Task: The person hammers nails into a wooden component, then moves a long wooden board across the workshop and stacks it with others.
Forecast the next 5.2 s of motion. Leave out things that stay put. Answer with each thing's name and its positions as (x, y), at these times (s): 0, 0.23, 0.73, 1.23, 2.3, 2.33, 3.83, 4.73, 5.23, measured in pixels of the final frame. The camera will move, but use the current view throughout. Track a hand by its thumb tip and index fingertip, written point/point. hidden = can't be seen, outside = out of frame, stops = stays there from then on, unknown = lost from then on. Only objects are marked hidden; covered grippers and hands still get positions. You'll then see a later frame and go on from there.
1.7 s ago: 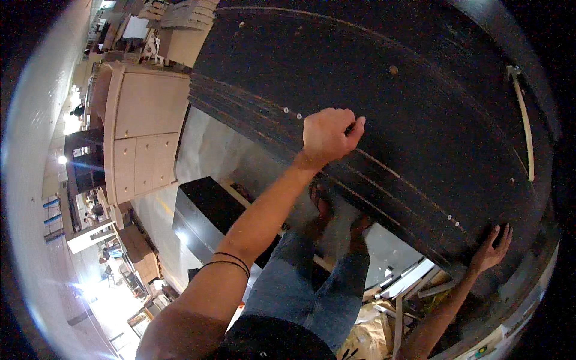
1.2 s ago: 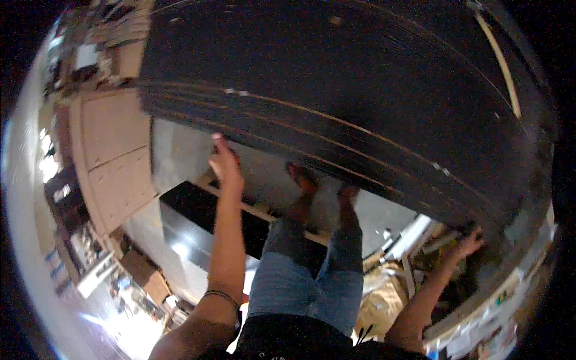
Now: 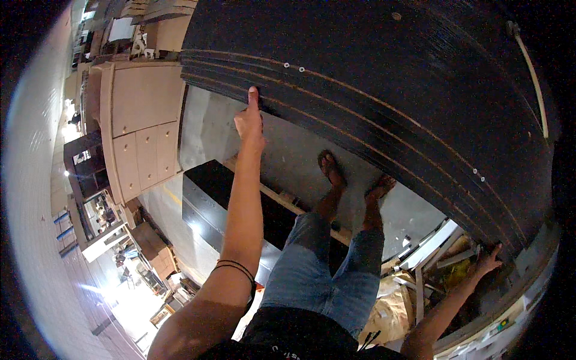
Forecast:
claw hammer with wooden handle: (532, 72) (532, 72) (532, 72) (526, 62) (437, 202) (437, 202) (465, 240) (460, 226) (459, 224)
stack of long black wooden boards: (373, 63) (365, 66) (388, 73) (411, 77) stops
left hand: (252, 90)/(259, 115) (247, 94)/(250, 116) (245, 147)/(255, 145) (316, 186)/(322, 187) (366, 196)/(371, 200) (367, 196)/(373, 200) (453, 180)/(451, 175) (415, 179)/(420, 180) (423, 190)/(425, 188)
right hand: (493, 244)/(500, 251) (494, 239)/(497, 250) (527, 219)/(536, 227) (529, 84)/(535, 89) (411, 233)/(408, 240) (411, 234)/(408, 240) (432, 267)/(428, 266) (439, 256)/(437, 260) (440, 252)/(436, 258)

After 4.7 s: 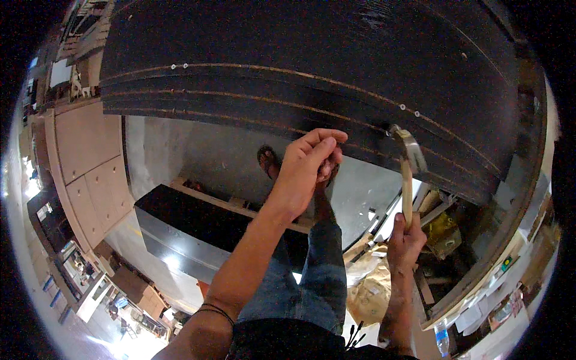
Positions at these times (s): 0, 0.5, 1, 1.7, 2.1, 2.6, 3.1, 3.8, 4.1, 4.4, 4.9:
claw hammer with wooden handle: (407, 175) (404, 174) (429, 189) (434, 185) (419, 175) (431, 179) (405, 164) (274, 130) (246, 118) (225, 101) (221, 104)
handful of small white plastic plugs: hidden hidden (353, 141) (341, 149) (334, 153) hidden hidden hidden hidden hidden hidden
left hand: (334, 138)/(343, 139) (348, 148)/(351, 145) (375, 139)/(378, 135) (403, 136)/(403, 133) (344, 136)/(356, 123) (309, 167)/(318, 164) (287, 164)/(296, 156) (212, 87)/(220, 85) (212, 88)/(217, 85) (183, 101)/(193, 90) (178, 116)/(187, 108)
right hand: (401, 218)/(400, 222) (400, 213)/(399, 221) (410, 222)/(408, 222) (425, 204)/(422, 198) (415, 199)/(414, 197) (419, 192)/(416, 197) (412, 188)/(410, 188) (293, 152)/(307, 166) (270, 140)/(283, 157) (251, 128)/(267, 138) (246, 123)/(264, 122)

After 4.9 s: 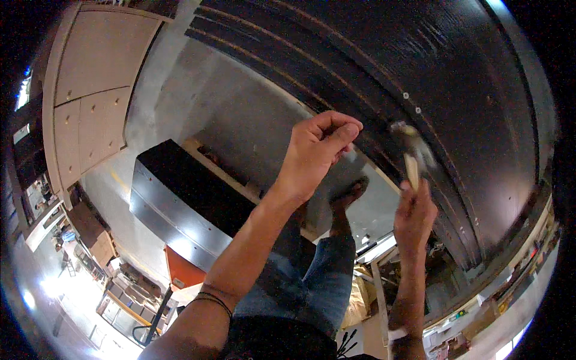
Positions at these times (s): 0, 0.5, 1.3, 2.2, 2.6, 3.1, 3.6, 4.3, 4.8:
claw hammer with wooden handle: (411, 161) (425, 166) (404, 152) (407, 156) (408, 183) (408, 184) (406, 187) (415, 163) (385, 160)
handful of small white plastic plugs: hidden hidden hidden (350, 144) hidden hidden hidden hidden (327, 151)
left hand: (352, 129)/(361, 124) (380, 116)/(382, 114) (333, 113)/(342, 112) (353, 138)/(357, 133) (365, 130)/(368, 126) (361, 129)/(362, 126) (364, 127)/(364, 124) (320, 143)/(330, 143) (327, 147)/(332, 140)
right hand: (413, 186)/(416, 188) (414, 187)/(415, 196) (397, 173)/(406, 177) (403, 177)/(407, 183) (399, 204)/(398, 209) (399, 206)/(396, 211) (398, 208)/(396, 214) (400, 189)/(402, 187) (390, 182)/(394, 179)

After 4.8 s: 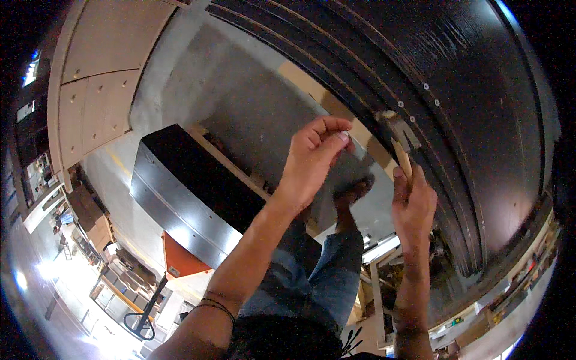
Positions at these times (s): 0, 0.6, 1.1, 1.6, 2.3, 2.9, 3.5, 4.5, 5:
claw hammer with wooden handle: (401, 151) (431, 181) (423, 178) (416, 164) (398, 187) (437, 261) (441, 261) (449, 267) (441, 247)
handful of small white plastic plugs: (344, 136) hidden hidden (315, 161) (344, 174) hidden hidden hidden hidden
left hand: (344, 131)/(350, 126) (391, 127)/(391, 125) (391, 127)/(392, 123) (321, 143)/(328, 135) (355, 173)/(357, 168) (447, 229)/(448, 224) (446, 227)/(444, 224) (437, 231)/(437, 227) (441, 237)/(440, 231)
right hand: (405, 174)/(408, 172) (420, 199)/(416, 208) (415, 198)/(412, 207) (412, 190)/(410, 197) (396, 210)/(401, 210) (429, 268)/(420, 272) (431, 269)/(425, 272) (439, 265)/(440, 261) (433, 259)/(432, 260)

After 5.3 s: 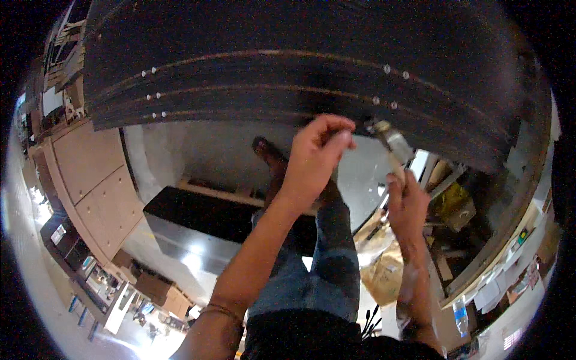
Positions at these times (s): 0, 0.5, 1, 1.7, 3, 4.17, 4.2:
claw hammer with wooden handle: (395, 157) (418, 175) (418, 170) (404, 158) (428, 259) hidden hidden
stack of long black wooden boards: (279, 29) (279, 29) (279, 29) (279, 29) (279, 29) (254, 32) (251, 34)
left hand: (348, 135)/(351, 130) (380, 127)/(379, 124) (378, 126)/(376, 119) (298, 145)/(305, 140) (539, 202)/(536, 198) (189, 113)/(189, 125) (187, 113)/(184, 125)
right hand: (389, 179)/(396, 184) (412, 192)/(406, 202) (412, 191)/(407, 196) (403, 181)/(404, 183) (418, 259)/(414, 261) (522, 126)/(529, 119) (520, 119)/(526, 113)

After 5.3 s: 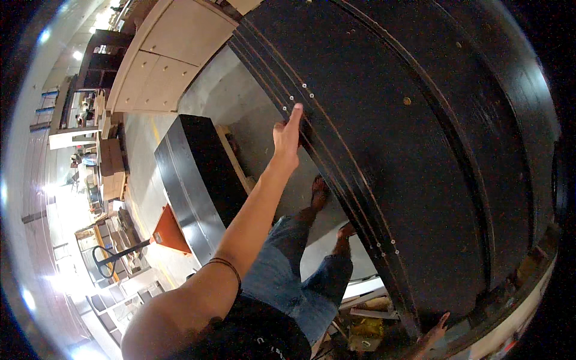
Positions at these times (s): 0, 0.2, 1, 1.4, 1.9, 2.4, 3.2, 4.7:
stack of long black wooden boards: (396, 153) (391, 151) (383, 172) (382, 170) (391, 173) (399, 182) (363, 166) (386, 171)
left hand: (303, 109)/(296, 123) (317, 113)/(297, 122) (298, 135)/(286, 144) (294, 128)/(282, 138) (329, 148)/(304, 155) (363, 189)/(341, 194) (332, 183)/(333, 195) (304, 151)/(317, 160)
right hand: (451, 311)/(451, 315) (447, 313)/(446, 317) (450, 319)/(449, 323) (452, 318)/(452, 323) (440, 203)/(460, 185) (416, 171)/(437, 159) (393, 175)/(416, 163) (470, 300)/(471, 299)

